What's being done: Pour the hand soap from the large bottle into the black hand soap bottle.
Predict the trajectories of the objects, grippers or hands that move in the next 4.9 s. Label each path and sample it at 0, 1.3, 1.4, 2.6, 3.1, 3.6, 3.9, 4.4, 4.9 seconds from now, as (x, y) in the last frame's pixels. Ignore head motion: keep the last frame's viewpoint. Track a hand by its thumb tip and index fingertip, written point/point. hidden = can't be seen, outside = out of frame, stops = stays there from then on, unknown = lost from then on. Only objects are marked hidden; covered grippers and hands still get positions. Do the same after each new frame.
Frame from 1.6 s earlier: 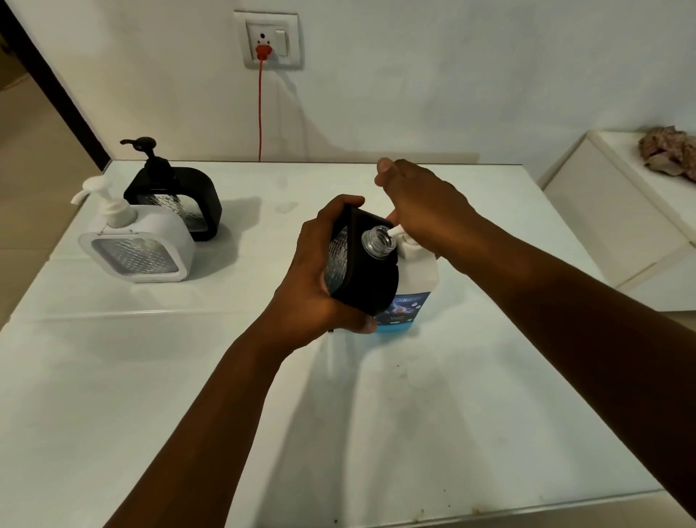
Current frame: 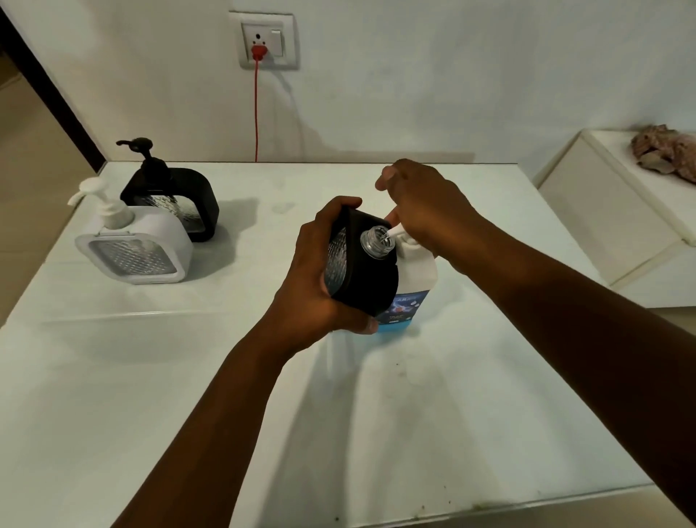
right hand: (396, 168)/(382, 181) (388, 152)/(383, 180) (383, 146)/(379, 180) (385, 145)/(379, 180) (386, 165)/(377, 185) (404, 170)/(388, 167) (383, 144)/(374, 193) (387, 145)/(376, 188) (393, 163)/(381, 178)

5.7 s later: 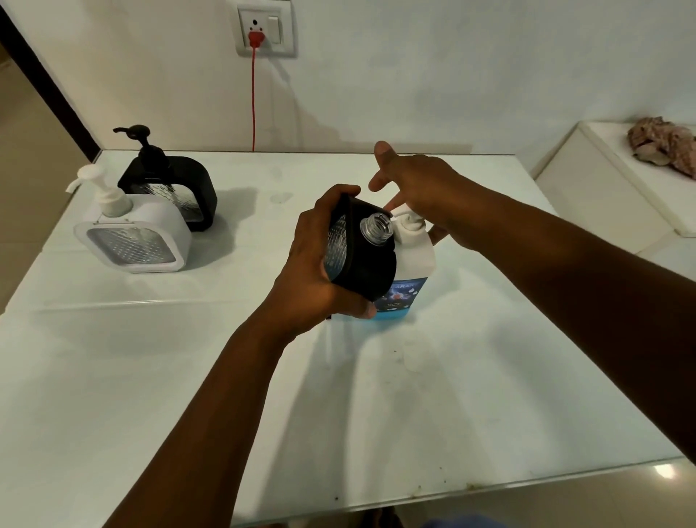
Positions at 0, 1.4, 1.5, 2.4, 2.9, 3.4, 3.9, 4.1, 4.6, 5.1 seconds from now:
right hand: (379, 141)/(370, 192) (387, 157)/(370, 179) (382, 153)/(368, 179) (372, 136)/(362, 192) (379, 166)/(370, 192) (381, 152)/(369, 186) (384, 139)/(368, 172) (386, 139)/(370, 171) (382, 139)/(366, 168) (378, 131)/(365, 158)

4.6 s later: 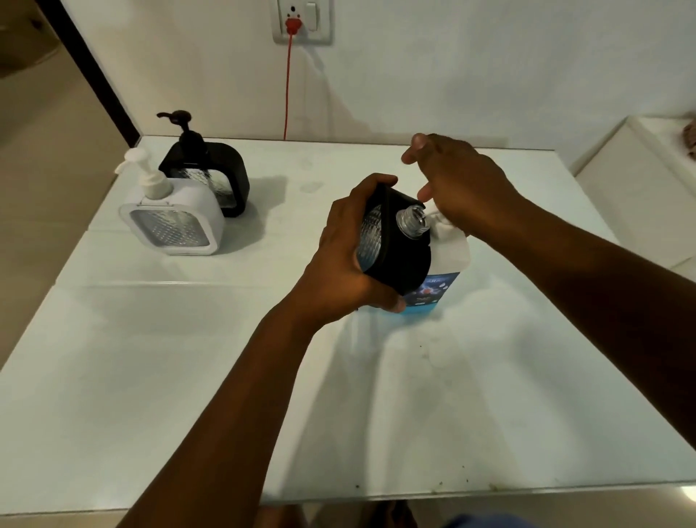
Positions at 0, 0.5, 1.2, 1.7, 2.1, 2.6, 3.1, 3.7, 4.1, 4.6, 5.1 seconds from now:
left hand: (400, 309)/(392, 187) (402, 308)/(393, 186) (404, 308)/(396, 182) (405, 307)/(400, 180) (405, 308)/(396, 182) (407, 308)/(396, 183) (408, 310)/(397, 184) (411, 305)/(396, 182) (412, 306)/(396, 183) (415, 307)/(400, 180) (410, 310)/(396, 184)
right hand: (423, 128)/(403, 159) (420, 120)/(402, 148) (414, 125)/(407, 149) (421, 124)/(410, 152) (412, 128)/(403, 172) (415, 113)/(407, 180) (419, 114)/(411, 180) (416, 116)/(412, 155) (421, 127)/(413, 144) (423, 128)/(414, 149) (421, 131)/(414, 156)

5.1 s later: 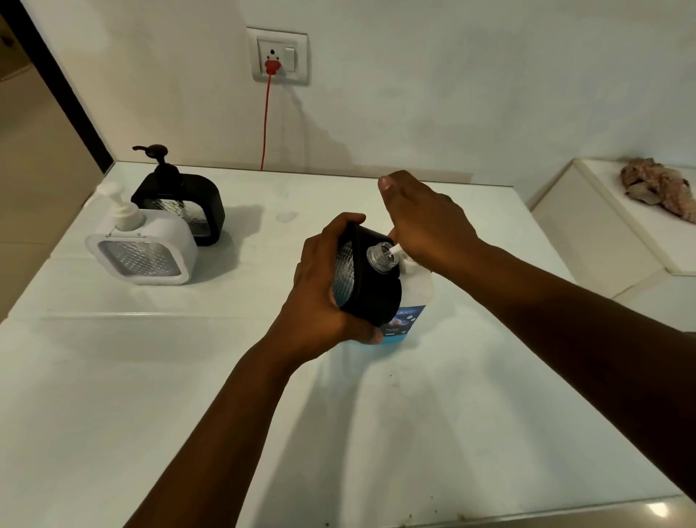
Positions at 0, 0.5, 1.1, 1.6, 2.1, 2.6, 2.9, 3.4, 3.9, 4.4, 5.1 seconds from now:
right hand: (388, 175)/(382, 195) (385, 167)/(369, 207) (386, 167)/(370, 208) (392, 169)/(377, 217) (391, 170)/(376, 211) (387, 177)/(373, 216) (382, 177)/(369, 222) (383, 174)/(369, 213) (389, 174)/(376, 211) stops

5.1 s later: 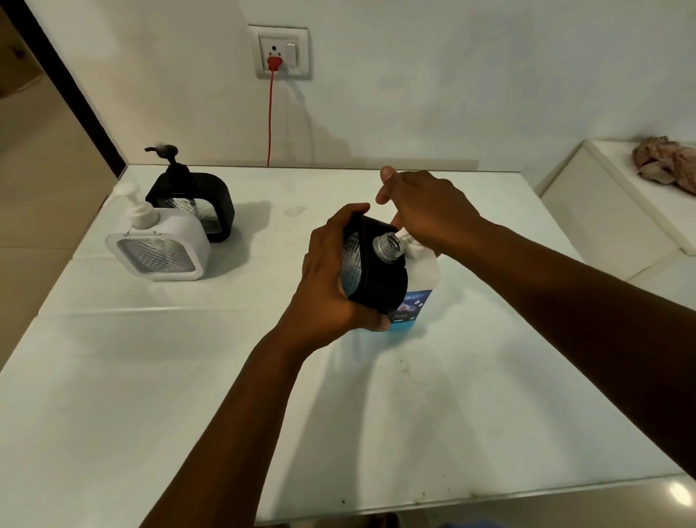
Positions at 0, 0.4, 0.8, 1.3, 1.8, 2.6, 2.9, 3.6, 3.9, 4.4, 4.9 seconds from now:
right hand: (390, 164)/(379, 199) (387, 161)/(381, 200) (384, 160)/(375, 193) (385, 161)/(378, 195) (388, 161)/(385, 192) (386, 159)/(378, 195) (389, 159)/(381, 193) (387, 155)/(381, 195) (383, 151)/(376, 190) (386, 156)/(381, 187) (389, 157)/(384, 184)

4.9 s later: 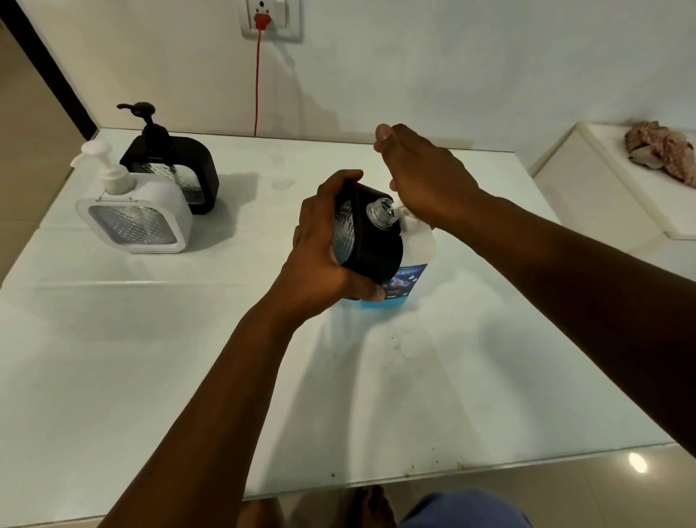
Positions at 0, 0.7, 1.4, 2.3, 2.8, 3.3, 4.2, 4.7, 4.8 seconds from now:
right hand: (387, 123)/(380, 154) (384, 123)/(374, 155) (384, 125)/(371, 170) (383, 121)/(369, 172) stops

